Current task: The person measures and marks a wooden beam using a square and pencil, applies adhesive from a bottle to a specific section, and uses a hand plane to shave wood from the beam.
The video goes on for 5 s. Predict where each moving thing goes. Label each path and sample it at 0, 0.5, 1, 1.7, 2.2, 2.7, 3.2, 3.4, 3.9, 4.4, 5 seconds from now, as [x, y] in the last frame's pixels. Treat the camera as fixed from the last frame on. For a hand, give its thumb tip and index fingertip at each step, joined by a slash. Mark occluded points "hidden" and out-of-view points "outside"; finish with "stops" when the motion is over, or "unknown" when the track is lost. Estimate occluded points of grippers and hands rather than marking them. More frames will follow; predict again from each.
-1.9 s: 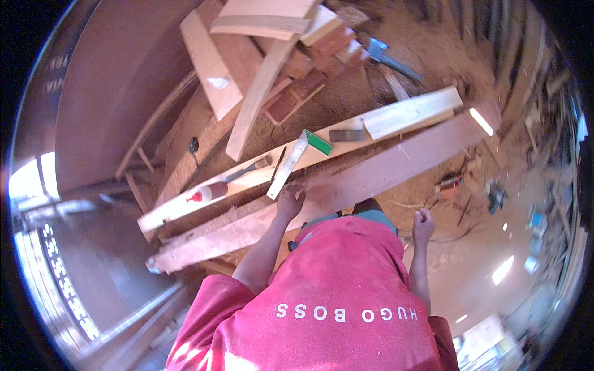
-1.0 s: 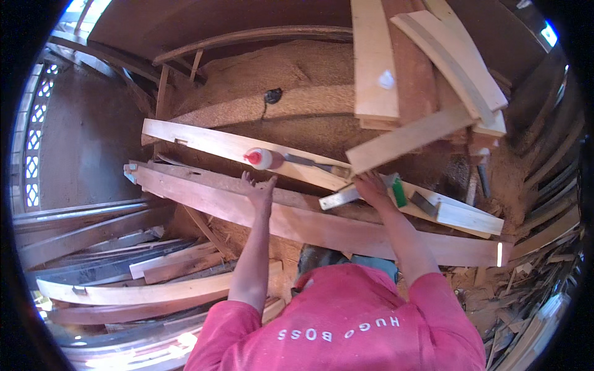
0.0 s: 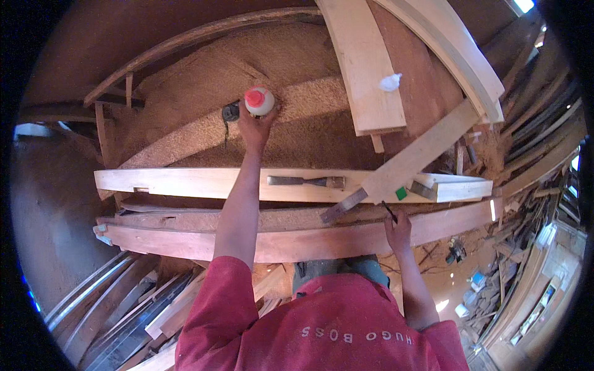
wooden-handled chisel: [306, 182] [311, 181] [309, 118] [400, 40] [386, 39] stops
try square with green handle: [351, 202] [354, 201] [406, 218] [461, 75] [443, 68] stops
dark pencil: [389, 211] hidden hidden [493, 76] [507, 137] [439, 180] [493, 208] [531, 132] [502, 167] [473, 194] [375, 186]
short pale wooden board: [463, 190] [463, 190] [463, 190] [463, 190] [463, 190] [453, 182] [510, 178] [518, 131] [470, 44] [468, 48] [468, 48]
small gray-faced wooden block: [423, 190] [423, 190] [423, 190] [423, 190] [423, 190] [423, 190] [417, 195] [378, 203] [292, 181] [290, 163] [267, 201]
long pale notched wooden beam: [297, 186] [297, 186] [297, 186] [297, 186] [297, 186] [297, 186] [297, 186] [297, 186] [297, 186] [297, 186] [288, 177]
left hand: [277, 109]/[250, 96] [323, 191]/[321, 174] [311, 136]/[302, 128] [389, 48]/[391, 36] [267, 117]/[264, 105] [376, 216]/[383, 198] [398, 199]/[400, 186] [364, 215]/[357, 202] [292, 190]/[277, 179] [293, 181]/[281, 160] [276, 195]/[257, 193]
right hand: [388, 219]/[394, 213] [392, 194]/[402, 180] [430, 228]/[441, 212] [488, 90]/[498, 83] [503, 132]/[505, 130] [432, 171]/[444, 195] [485, 210]/[492, 190] [506, 146]/[530, 123] [489, 99]/[499, 77] [467, 183]/[477, 175] [383, 197]/[381, 181]

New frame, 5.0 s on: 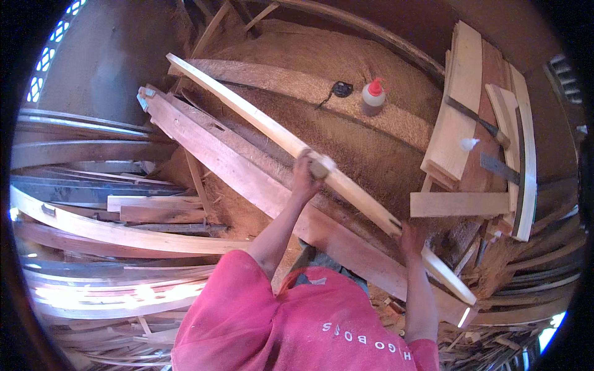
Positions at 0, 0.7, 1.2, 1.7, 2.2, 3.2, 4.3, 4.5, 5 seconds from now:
dark pencil: [396, 224] [426, 282] [446, 290] [452, 275] [400, 273] [294, 229] [322, 233] [322, 234] [299, 225]
small gray-faced wooden block: [320, 167] [261, 209] [316, 278] [294, 283] [224, 220] [225, 222] [231, 202] stops
long pale notched wooden beam: [329, 174] [316, 194] [332, 211] [334, 200] [331, 198] [329, 205] [329, 214] [325, 214] [316, 216]
left hand: [324, 172]/[313, 158] [281, 195]/[286, 192] [336, 255]/[333, 254] [294, 255]/[293, 256] [236, 212]/[231, 206] [234, 209]/[237, 206] [243, 195]/[246, 194] [242, 195]/[245, 194] [239, 197]/[241, 194]
right hand: [396, 237]/[404, 223] [413, 296]/[429, 279] [435, 307]/[445, 291] [445, 281]/[449, 275] [392, 275]/[397, 268] [292, 238]/[300, 239] [319, 240]/[324, 238] [319, 241]/[324, 239] [297, 231]/[304, 229]

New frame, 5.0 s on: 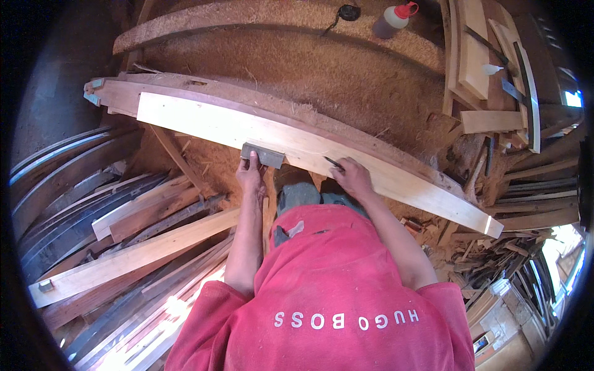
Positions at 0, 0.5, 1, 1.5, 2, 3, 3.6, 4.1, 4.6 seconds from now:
dark pencil: [334, 163] [286, 151] [286, 150] [293, 148] [291, 145] [329, 136] [326, 134] [237, 200] [197, 199]
small gray-faced wooden block: [263, 156] [265, 156] [266, 159] [270, 154] [267, 153] hidden [259, 148] [210, 193] [205, 218]
left hand: [252, 152]/[252, 148] [253, 154]/[253, 151] [256, 157]/[254, 154] [263, 150]/[263, 151] [253, 153]/[247, 154] [280, 164]/[285, 146] [263, 162]/[262, 148] [224, 191]/[215, 188] [211, 203]/[201, 204]
right hand: [334, 171]/[340, 166] [278, 165]/[294, 167] [280, 165]/[291, 170] [287, 162]/[296, 167] [285, 160]/[293, 164] [328, 145]/[336, 141] [328, 143]/[328, 133] [353, 51]/[377, 49] [378, 38]/[405, 30]

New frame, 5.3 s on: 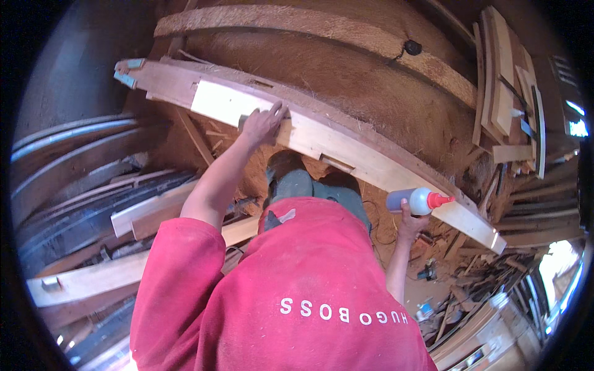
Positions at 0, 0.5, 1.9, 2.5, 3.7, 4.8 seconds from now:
glue bottle with red cap: [415, 201] [398, 228] [412, 217] [352, 238] [332, 195] [337, 202]
dark pencil: [283, 117] [239, 95] [252, 98] stops
small gray-faced wooden block: [245, 123] [239, 106] [242, 121] stops
left hand: [269, 141]/[284, 108] [252, 115]/[243, 93] [308, 197]/[306, 183] [336, 225]/[331, 216] [264, 189]/[262, 184] [243, 185]/[240, 190]
right hand: [403, 200]/[422, 195] [382, 222]/[403, 220] [387, 204]/[414, 203] [336, 239]/[355, 224] [320, 200]/[339, 189] [325, 197]/[337, 195]

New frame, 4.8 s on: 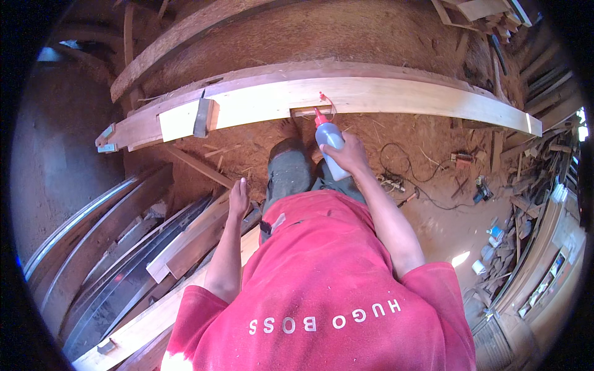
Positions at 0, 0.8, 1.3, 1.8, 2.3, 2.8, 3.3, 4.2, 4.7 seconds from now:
glue bottle with red cap: [330, 145] [320, 148] [305, 151] [323, 141] [356, 124] [358, 102] [333, 69] outside outside
left hand: [243, 178]/[246, 185] [240, 180]/[243, 185] [238, 182]/[242, 186] [312, 166]/[300, 145] [360, 146]/[349, 102] [349, 130]/[341, 82] [331, 112]/[326, 65] outside outside
right hand: [321, 148]/[336, 142] [309, 147]/[326, 148] [294, 156]/[313, 145] [315, 159]/[335, 133] [413, 129]/[425, 106] [413, 89]/[414, 77] [392, 61]/[390, 49] [439, 29]/[438, 17] [459, 30]/[459, 23]

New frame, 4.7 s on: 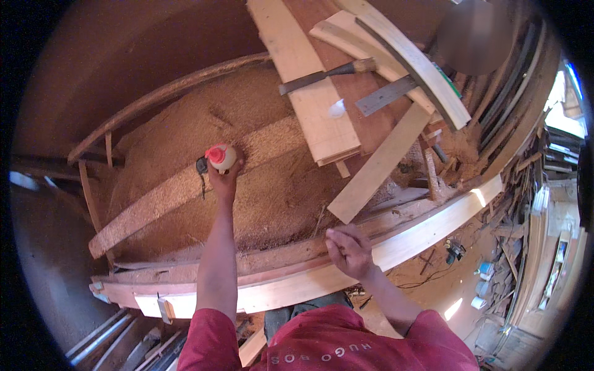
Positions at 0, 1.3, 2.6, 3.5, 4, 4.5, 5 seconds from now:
dark pencil: [158, 295] [158, 295] [158, 295] [158, 295] [195, 310] [239, 323] [238, 320]
small gray-faced wooden block: [165, 310] [165, 310] [165, 310] [165, 310] [165, 309] [237, 316] [237, 314]
gray block-headed mallet: [437, 148] [437, 148] [444, 172] [359, 334] [334, 351] [326, 355] [323, 359]
left hand: [239, 163]/[215, 152] [242, 278]/[241, 275] [241, 333]/[232, 333] [161, 295]/[161, 293] [173, 310]/[163, 304] [234, 320]/[234, 308] [232, 318]/[233, 306]
right hand: [330, 240]/[331, 229] [397, 259]/[403, 255] [433, 168]/[436, 167] [355, 326]/[362, 322] [333, 343]/[338, 341] [324, 348]/[329, 347] [319, 353]/[324, 354]

